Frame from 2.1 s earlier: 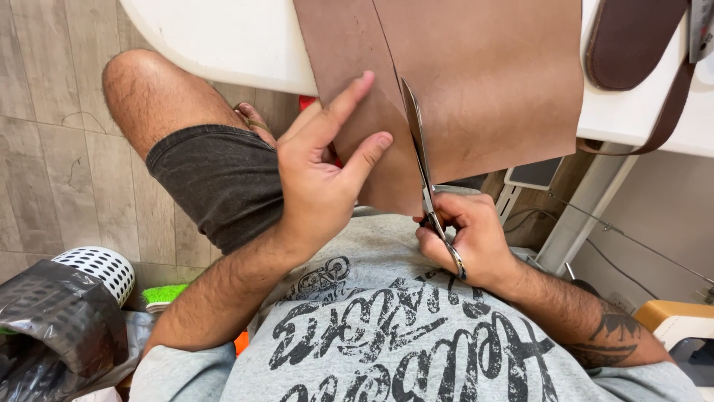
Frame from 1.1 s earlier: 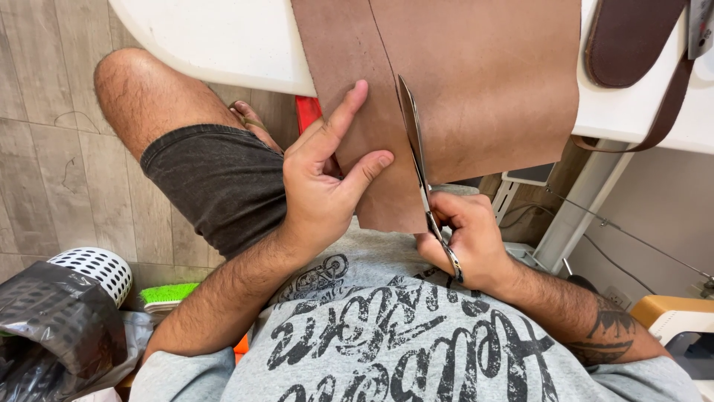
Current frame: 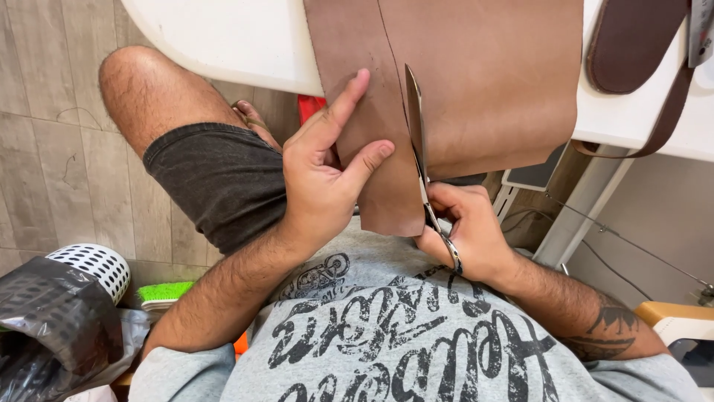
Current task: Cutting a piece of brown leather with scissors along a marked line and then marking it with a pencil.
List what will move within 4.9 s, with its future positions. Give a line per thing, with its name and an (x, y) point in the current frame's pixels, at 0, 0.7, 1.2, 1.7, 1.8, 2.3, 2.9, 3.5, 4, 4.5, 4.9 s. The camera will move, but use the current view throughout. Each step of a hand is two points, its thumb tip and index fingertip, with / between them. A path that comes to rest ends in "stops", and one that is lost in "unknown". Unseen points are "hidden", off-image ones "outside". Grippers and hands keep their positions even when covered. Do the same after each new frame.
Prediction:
brown leather sheet: (453, 89) (454, 88) (452, 87) (455, 88) (455, 89) (454, 90) (454, 79) (457, 75) stops
metal scissors: (424, 184) (425, 187) (424, 184) (423, 180) (423, 179) (423, 182) (423, 183) (412, 170) (411, 171) (414, 182) (414, 184)
left hand: (390, 142)/(357, 76) (390, 142)/(357, 77) (391, 146)/(357, 78) (396, 160)/(365, 95) (396, 162)/(366, 96) (396, 163)/(366, 97) (391, 154)/(358, 81) (391, 118)/(348, 21) (393, 126)/(348, 33) (396, 130)/(353, 40) (396, 132)/(357, 43)
right hand: (413, 223)/(436, 226) (419, 225)/(438, 231) (420, 227)/(437, 228) (404, 219)/(416, 223) (407, 220)/(414, 220) (408, 218)/(429, 227) (411, 218)/(441, 226) (402, 214)/(398, 200) (402, 211)/(399, 203) (407, 219)/(404, 213) (409, 220)/(404, 215)

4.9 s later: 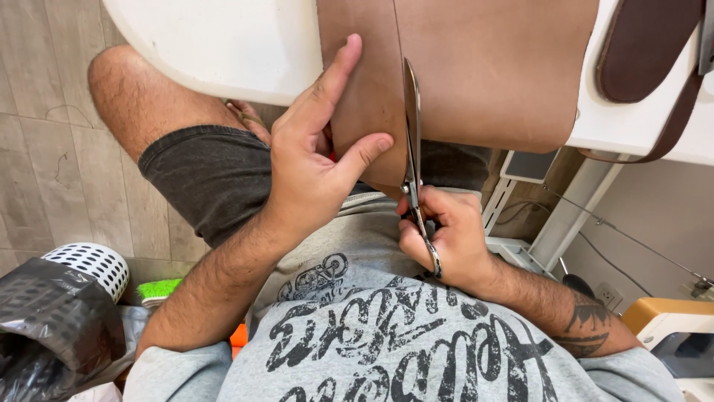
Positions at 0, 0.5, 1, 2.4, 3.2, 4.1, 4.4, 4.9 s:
brown leather sheet: (457, 78) (458, 79) (464, 82) (466, 82) (470, 85) (470, 82) (473, 78) (476, 69)
left hand: (393, 136)/(350, 46) (385, 113)/(349, 28) (394, 131)/(359, 54) (396, 148)/(357, 68) (401, 161)/(367, 88) (399, 161)/(367, 85) (398, 170)/(366, 99) (388, 122)/(377, 44)

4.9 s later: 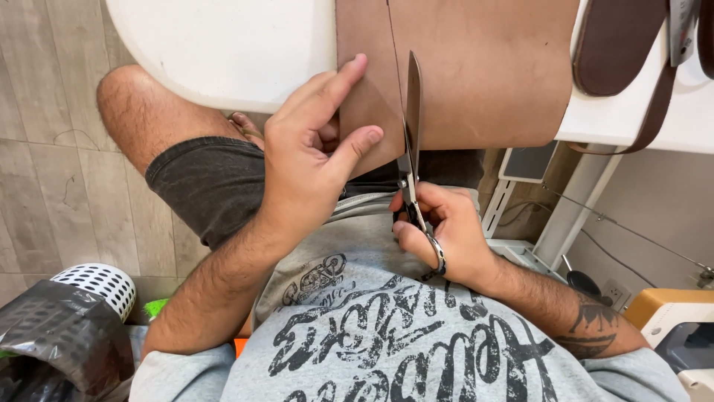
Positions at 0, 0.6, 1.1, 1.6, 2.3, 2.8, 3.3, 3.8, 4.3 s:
brown leather sheet: (453, 78) (453, 78) (451, 77) (449, 71) (450, 70) (449, 66) (447, 60) (444, 55) (446, 53)
metal scissors: (409, 180) (410, 168) (409, 171) (407, 156) (407, 156) (407, 158) (408, 133) (406, 126) (405, 127)
right hand: (398, 225)/(396, 216) (400, 211)/(400, 206) (403, 211)/(400, 213) (397, 205)/(394, 197) (398, 200)/(394, 199) (399, 201)/(395, 202) (397, 187)/(394, 184) (397, 176)/(395, 183) (392, 181)/(392, 184)

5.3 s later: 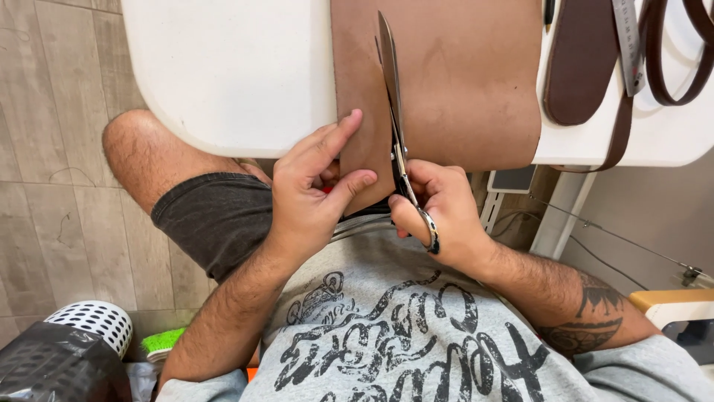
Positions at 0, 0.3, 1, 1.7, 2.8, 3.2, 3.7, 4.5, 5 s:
brown leather sheet: (435, 87) (437, 80) (446, 65) (445, 67) (443, 62) (443, 53) (445, 49) (442, 62) (411, 46)
metal scissors: (399, 153) (401, 152) (402, 148) (403, 134) (401, 121) (400, 121) (399, 98) (556, 148) outside
left hand: (376, 172)/(357, 115) (371, 167)/(358, 112) (368, 103)/(366, 50) (373, 110)/(368, 55) (372, 110)/(366, 57) (370, 110)/(366, 56) (372, 113)/(365, 58) outside (360, 186)/(324, 149)
right hand: (396, 200)/(396, 208) (400, 201)/(396, 206) (393, 197)/(391, 195) (398, 183)/(396, 187) (400, 175)/(394, 177) (400, 178)/(392, 177) (396, 157)/(404, 169) (518, 193)/(526, 159) (695, 22)/outside

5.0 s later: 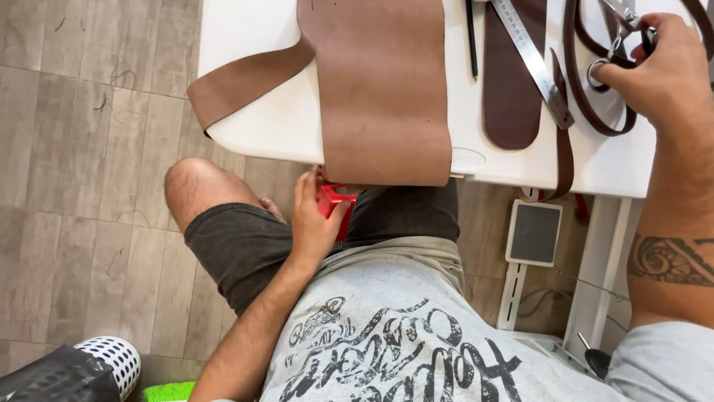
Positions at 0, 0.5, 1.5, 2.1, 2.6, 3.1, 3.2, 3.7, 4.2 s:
brown leather sheet: (382, 92) (381, 105) (383, 59) (382, 70) (358, 76) (360, 71) (359, 71) (321, 63) (309, 36)
left hand: (345, 200)/(316, 166) (341, 207)/(350, 204) (343, 171)/(331, 191) (345, 173)/(348, 194) (308, 167)/(314, 190) (318, 173)/(293, 179) (316, 170)/(292, 177) (263, 158)/(235, 149) (277, 159)/(249, 148)
right hand: (599, 71)/(642, 27) (561, 92)/(596, 44) (399, 68)/(397, 53) (395, 74)/(379, 40) (402, 77)/(397, 45) (505, 49)/(500, 45) (546, 40)/(548, 38) (420, 110)/(421, 114) (398, 118)/(406, 121)

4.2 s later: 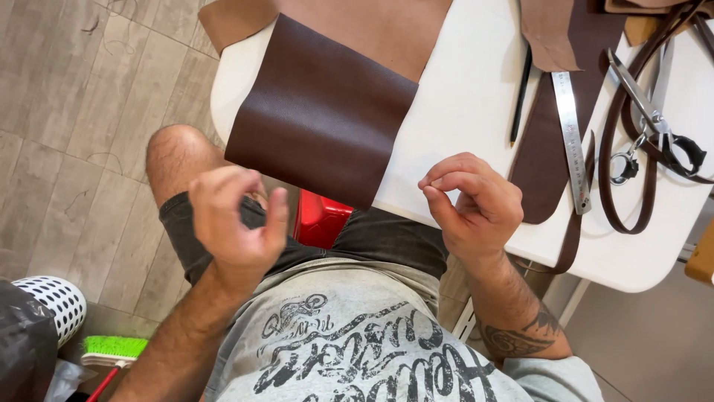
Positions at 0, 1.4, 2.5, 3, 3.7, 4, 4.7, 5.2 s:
brown leather sheet: (340, 84) (340, 84) (340, 84) (340, 84) (344, 66) (342, 71) (325, 89) (326, 94)
metal scissors: (656, 122) (656, 122) (652, 126) (647, 122) (680, 155) (695, 171) (506, 202) (488, 183)
left hand: (285, 190)/(258, 172) (390, 174)/(389, 96) (386, 170)/(387, 96) (391, 170)/(382, 99) (290, 180)/(277, 180) (295, 175)/(299, 196) (294, 204)/(271, 242) (301, 237)/(313, 258)
right hand: (425, 184)/(432, 189) (427, 176)/(419, 174) (637, 146)/(679, 122) (603, 165)/(653, 128) unknown

